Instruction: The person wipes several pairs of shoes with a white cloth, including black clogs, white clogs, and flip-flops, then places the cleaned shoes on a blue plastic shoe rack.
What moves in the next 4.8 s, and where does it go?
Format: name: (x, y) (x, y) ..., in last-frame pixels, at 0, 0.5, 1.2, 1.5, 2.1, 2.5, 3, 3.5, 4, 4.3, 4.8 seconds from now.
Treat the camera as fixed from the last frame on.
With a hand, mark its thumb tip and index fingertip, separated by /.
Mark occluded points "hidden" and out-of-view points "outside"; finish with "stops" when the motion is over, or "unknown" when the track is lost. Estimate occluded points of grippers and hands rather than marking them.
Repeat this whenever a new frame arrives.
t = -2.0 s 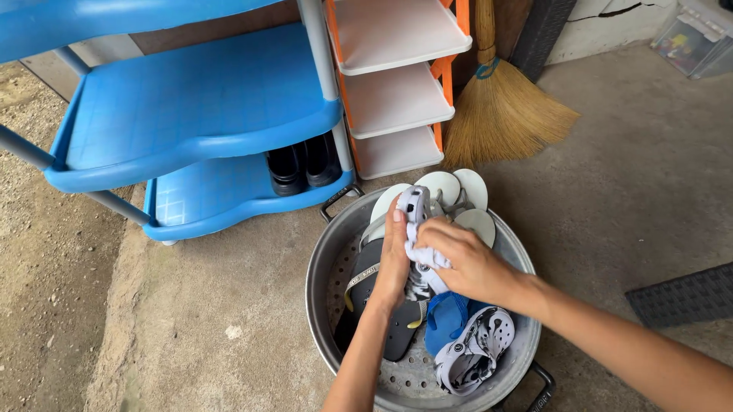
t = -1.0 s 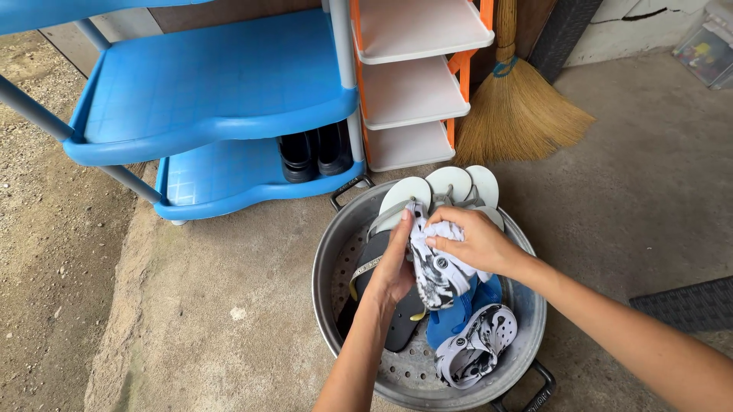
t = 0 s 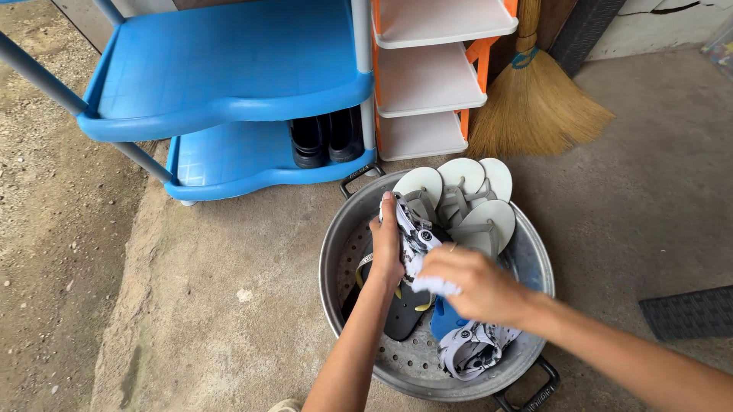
white and black marbled clog: (412, 238) (403, 230) (420, 223) (420, 223) (464, 237) (465, 227) (464, 217) (472, 217) (470, 233) (479, 234) (462, 269)
white cloth: (435, 285) (458, 268) (477, 227) (441, 239) (477, 192) (487, 201) (490, 197) (497, 208) (491, 205) (507, 207) (461, 221)
left hand: (384, 192)/(395, 208) (363, 190)/(394, 192) (403, 194)/(406, 190) (405, 194)/(421, 191) (453, 223)/(456, 211) (470, 235)/(454, 200) (472, 230)/(456, 195) (481, 237)/(464, 196) (467, 236)/(458, 206) (478, 243)/(465, 210) (433, 212)/(444, 208)
right hand: (439, 281)/(420, 276) (446, 262)/(433, 251) (452, 219)/(453, 207) (441, 242)/(423, 224) (471, 176)/(473, 164) (470, 175)/(460, 177) (479, 174)/(476, 165) (491, 165)/(480, 164) (479, 191)/(474, 179) (500, 168)/(495, 161) (461, 218)/(448, 191)

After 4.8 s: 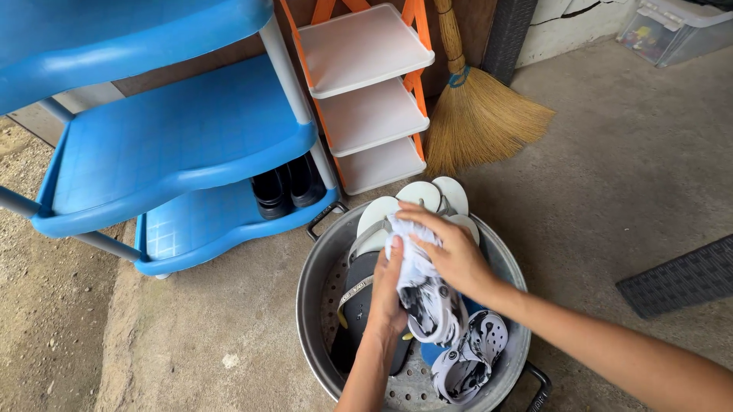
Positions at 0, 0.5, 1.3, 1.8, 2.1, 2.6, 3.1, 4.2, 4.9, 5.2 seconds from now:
white and black marbled clog: (427, 292) (413, 282) (404, 279) (399, 287) (404, 288) (407, 287) (393, 289) (380, 279) (384, 283) (387, 278)
white cloth: (413, 246) (425, 223) (436, 248) (424, 249) (440, 220) (431, 215) (405, 231) (409, 294) (423, 293) (418, 285)
left hand: (389, 242)/(403, 235) (378, 235)/(410, 235) (369, 238)/(401, 235) (368, 236)/(402, 230) (377, 237)/(408, 240) (379, 241)/(412, 243) (366, 243)/(388, 238) (355, 248)/(370, 246) (358, 249)/(384, 248) (352, 251)/(379, 246)
right hand: (413, 244)/(396, 221) (437, 225)/(412, 204) (420, 244)/(410, 214) (418, 253)/(413, 217) (428, 215)/(423, 178) (412, 228)/(421, 198) (402, 249)/(395, 225) (424, 306)/(392, 292) (437, 309)/(410, 297) (412, 322)/(405, 260)

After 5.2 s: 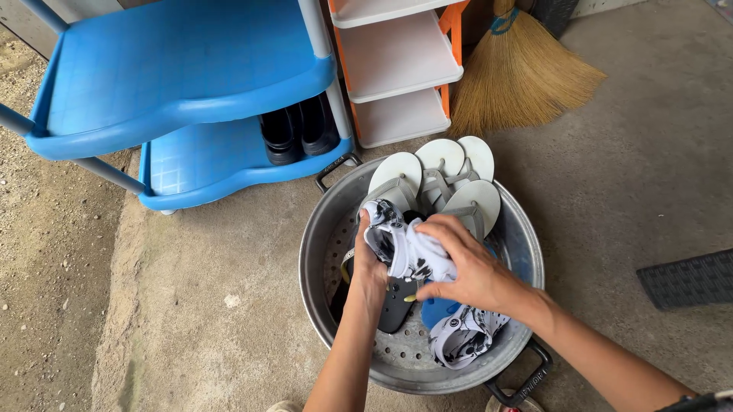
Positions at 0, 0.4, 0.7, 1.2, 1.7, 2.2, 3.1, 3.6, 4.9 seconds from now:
white and black marbled clog: (396, 240) (403, 218) (394, 221) (393, 217) (392, 208) (401, 219) (408, 209) (412, 213) (432, 217)
white cloth: (431, 253) (459, 248) (436, 265) (435, 242) (424, 229) (426, 245) (453, 230) (472, 248) (456, 262)
left hand: (361, 208)/(390, 206) (369, 210)/(401, 195) (357, 217)/(387, 200) (368, 212)/(384, 216) (372, 196)/(382, 190) (371, 203)/(409, 198) (382, 190)/(413, 191) (394, 188)/(413, 194) (418, 197)/(432, 200)
right hand: (419, 290)/(420, 225) (442, 237)/(451, 212) (437, 275)/(434, 249) (441, 265)/(417, 242) (442, 255)/(421, 229) (446, 266)/(420, 254) (450, 237)/(451, 206) (471, 232)/(456, 225) (464, 236)/(452, 239)

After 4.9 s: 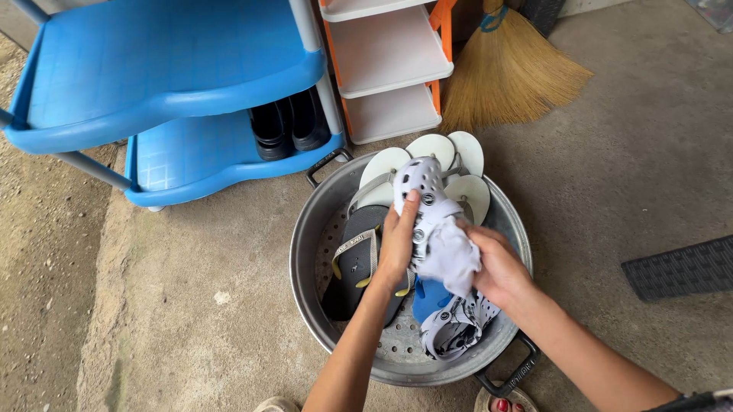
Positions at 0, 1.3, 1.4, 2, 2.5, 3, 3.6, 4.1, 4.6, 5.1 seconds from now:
white and black marbled clog: (426, 212) (415, 202) (429, 203) (398, 198) (388, 198) (427, 198) (434, 191) (437, 205) (421, 213) (440, 231)
white cloth: (450, 256) (463, 251) (449, 248) (458, 239) (485, 212) (443, 249) (485, 186) (440, 258) (434, 228) (425, 260)
left hand: (411, 192)/(426, 196) (398, 194)/(408, 186) (417, 199)/(412, 183) (371, 182)/(378, 172) (352, 177)/(356, 169) (400, 190)/(397, 169) (400, 179)/(410, 170) (413, 185)/(414, 179) (377, 182)/(396, 185) (400, 194)/(411, 204)
right hand: (458, 230)/(446, 233) (464, 237)/(454, 239) (469, 222)/(451, 225) (465, 244)/(452, 227) (502, 195)/(502, 183) (485, 216)/(436, 209) (457, 237)/(452, 207) (476, 249)/(448, 224) (425, 257)/(417, 230) (421, 278)/(419, 273)

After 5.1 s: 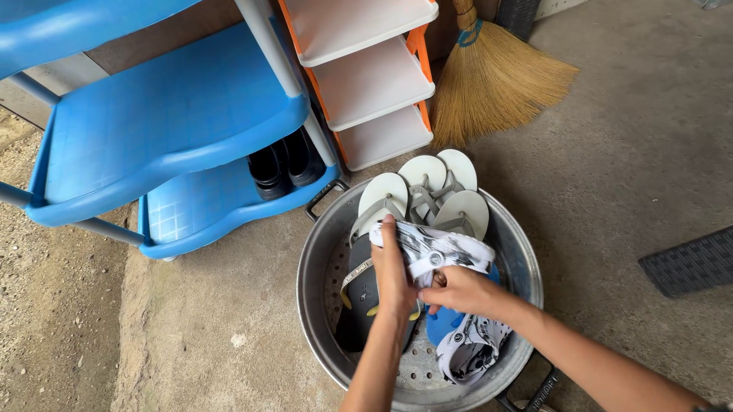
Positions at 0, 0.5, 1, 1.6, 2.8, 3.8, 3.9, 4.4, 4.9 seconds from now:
white and black marbled clog: (431, 248) (432, 250) (443, 262) (435, 260) (386, 228) (412, 229) (412, 230) (401, 230) (414, 237)
white cloth: (421, 278) (428, 293) (421, 304) (420, 287) (471, 224) (447, 246) (448, 249) (419, 220) (467, 231)
left hand: (387, 217)/(400, 225) (405, 217)/(399, 220) (428, 224)/(419, 233) (414, 221)/(405, 231) (345, 207)/(384, 204) (389, 206)/(401, 199) (385, 205)/(399, 198) (384, 217)/(388, 215) (386, 219)/(398, 209)
right hand: (419, 297)/(418, 292) (449, 260)/(455, 264) (436, 305)/(442, 310) (417, 296)/(417, 286) (470, 246)/(461, 235) (443, 252)/(437, 266) (435, 267)/(430, 273) (414, 244)/(413, 210) (459, 235)/(452, 228)

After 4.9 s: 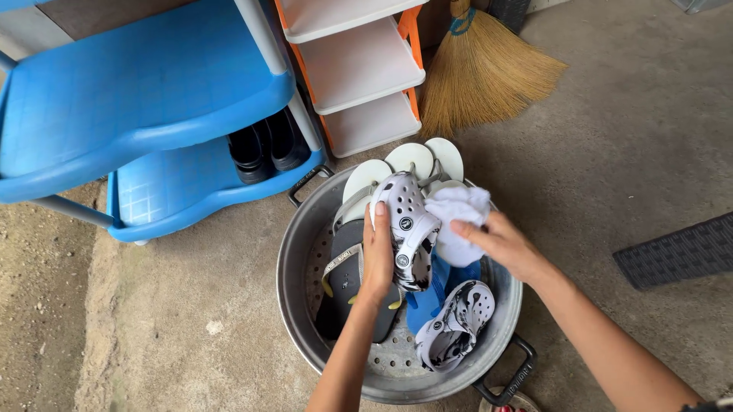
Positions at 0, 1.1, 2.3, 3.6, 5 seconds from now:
white and black marbled clog: (407, 227) (366, 211) (399, 229) (431, 211) (353, 109)
white cloth: (459, 222) (463, 225) (433, 298) (461, 286) (411, 73)
left hand: (379, 206)/(391, 198) (325, 197)/(351, 186) (375, 204)/(385, 205) (397, 205)/(422, 198) (324, 112)/(338, 100)
right hand: (451, 226)/(444, 219) (460, 227)/(449, 218) (415, 280)/(411, 278) (462, 242)/(444, 246) (399, 63)/(374, 51)

